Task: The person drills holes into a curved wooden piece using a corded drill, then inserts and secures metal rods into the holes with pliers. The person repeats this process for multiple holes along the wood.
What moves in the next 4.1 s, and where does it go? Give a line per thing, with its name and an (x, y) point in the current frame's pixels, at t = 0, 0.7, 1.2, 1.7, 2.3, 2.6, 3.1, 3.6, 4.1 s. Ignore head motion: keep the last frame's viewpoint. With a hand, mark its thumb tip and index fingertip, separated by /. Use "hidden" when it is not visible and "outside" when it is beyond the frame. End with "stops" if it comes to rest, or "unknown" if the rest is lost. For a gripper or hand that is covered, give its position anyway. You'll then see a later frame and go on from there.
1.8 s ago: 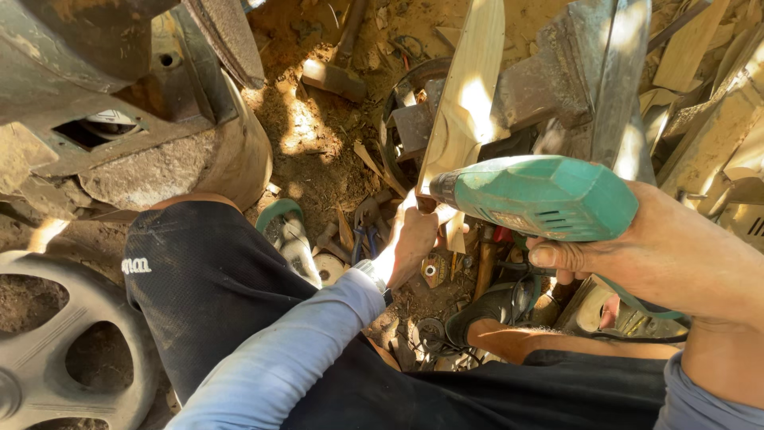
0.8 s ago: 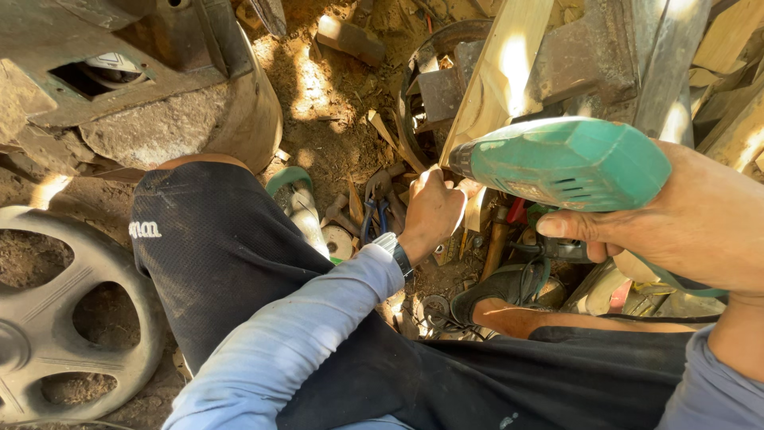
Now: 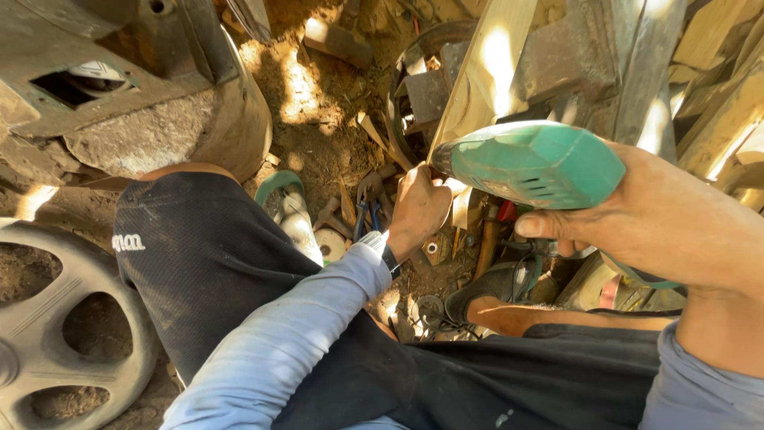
green corded drill: (535, 165) (635, 157) (602, 186) (600, 185) (594, 187) (590, 186) (563, 177) (550, 182) (552, 183)
curved wooden sheath piece: (489, 66) (481, 67) (479, 63) (478, 65) (479, 60) (480, 59) (482, 45) stops
left hand: (440, 185)/(439, 172) (455, 167)/(418, 149) (454, 136)/(426, 120) (454, 136)/(429, 124) (456, 136)/(427, 124) (453, 136)/(425, 120) (450, 134)/(424, 128) (451, 135)/(428, 133) (452, 134)/(428, 133)
right hand: (513, 220)/(524, 179) (588, 221)/(577, 179) (594, 247)/(588, 209) (588, 238)/(581, 207) (583, 249)/(580, 208) (563, 243)/(573, 218) (538, 233)/(556, 177) (534, 233)/(554, 154) (538, 233)/(558, 169)

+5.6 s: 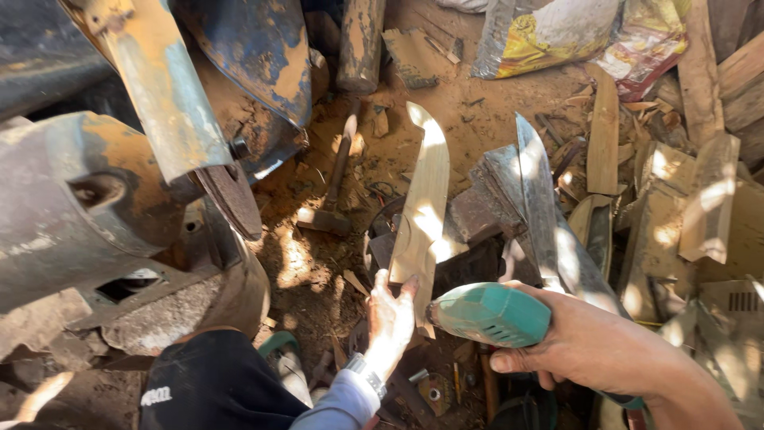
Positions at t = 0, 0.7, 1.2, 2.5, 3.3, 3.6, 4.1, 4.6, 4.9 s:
green corded drill: (492, 314) (488, 311) (483, 295) (480, 298) (484, 296) (486, 296) (532, 252) (563, 226) (558, 230)
curved wooden sheath piece: (425, 209) (428, 214) (426, 209) (428, 211) (428, 207) (427, 207) (424, 214) (419, 225) (419, 238)
left hand: (417, 276)/(383, 266) (417, 281)/(395, 273) (417, 272)/(399, 265) (420, 277)/(394, 265) (420, 277)/(395, 267) (421, 276)/(396, 268) (415, 284)/(388, 270) (410, 262)/(372, 250) (399, 261)/(401, 266)
right hand: (486, 364)/(493, 287) (486, 354)/(485, 304) (476, 336)/(481, 293) (485, 345)/(487, 299) (492, 341)/(504, 310) (488, 344)/(490, 301) (532, 300)/(534, 277) (552, 260)/(546, 238) (546, 262)/(539, 239)

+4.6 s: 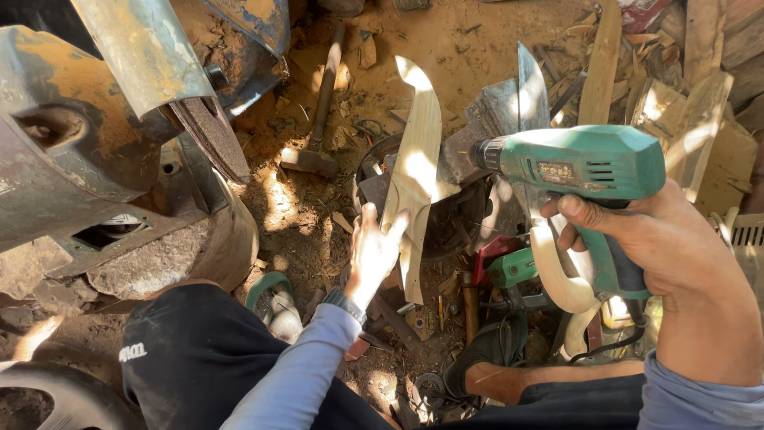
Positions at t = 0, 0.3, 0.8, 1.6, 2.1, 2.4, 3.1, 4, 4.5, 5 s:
green corded drill: (583, 167) (589, 168) (615, 163) (587, 177) (581, 177) (581, 180) outside (742, 298) (555, 325) (449, 342)
curved wooden sheath piece: (417, 170) (416, 184) (405, 192) (409, 188) (409, 191) (405, 202) (409, 186) (411, 190) (408, 186) (409, 182)
left hand: (407, 209)/(366, 196) (395, 208)/(397, 214) (389, 229)/(422, 245) (399, 230)/(428, 244) (390, 229)/(427, 243) (396, 233)/(423, 241) (401, 222)/(384, 224) (379, 213)/(361, 221) (387, 220)/(362, 214) (388, 225)/(379, 234)
right hand: (568, 205)/(561, 182) (562, 207)/(554, 183) (569, 205)/(561, 180) (542, 226)/(534, 211) (532, 229)/(528, 216) (529, 232)/(518, 212) (508, 250)/(509, 229) (509, 279)/(515, 254) (471, 340)/(477, 274) (457, 378)/(431, 321)

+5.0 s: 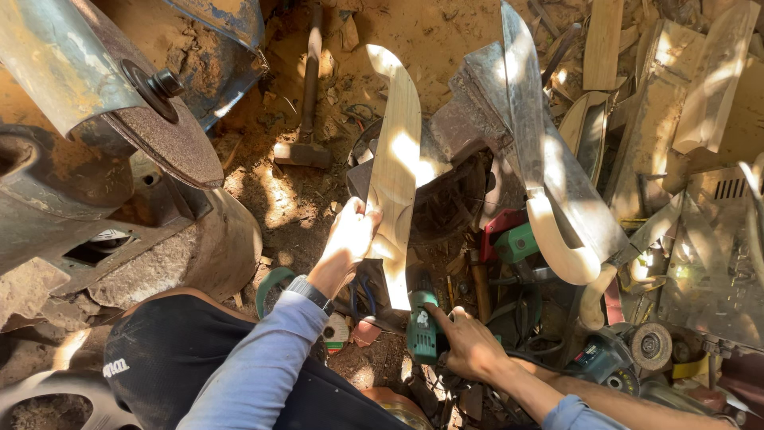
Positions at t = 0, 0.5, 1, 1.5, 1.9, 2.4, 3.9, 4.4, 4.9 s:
green corded drill: (424, 327) (442, 313) (452, 319) stops
curved wooden sheath piece: (395, 165) (394, 167) (396, 169) (399, 176) (396, 167) (403, 161) (403, 169) (418, 170) (542, 205)
left hand: (377, 211)/(370, 220) (380, 206)/(372, 207) (381, 211)/(372, 220) (389, 219)/(380, 216) (386, 221)/(373, 201) (391, 224)/(391, 216) (388, 221)/(376, 200) (405, 235)/(395, 225) (491, 290)/(483, 268)
right hand: (461, 357)/(432, 303) (471, 337)/(443, 303) (448, 317)/(440, 293) (442, 295)/(434, 261) (433, 286)/(431, 249) (415, 264)/(435, 222) (411, 278)/(435, 232) (423, 306)/(444, 287) (563, 245)/(599, 215)

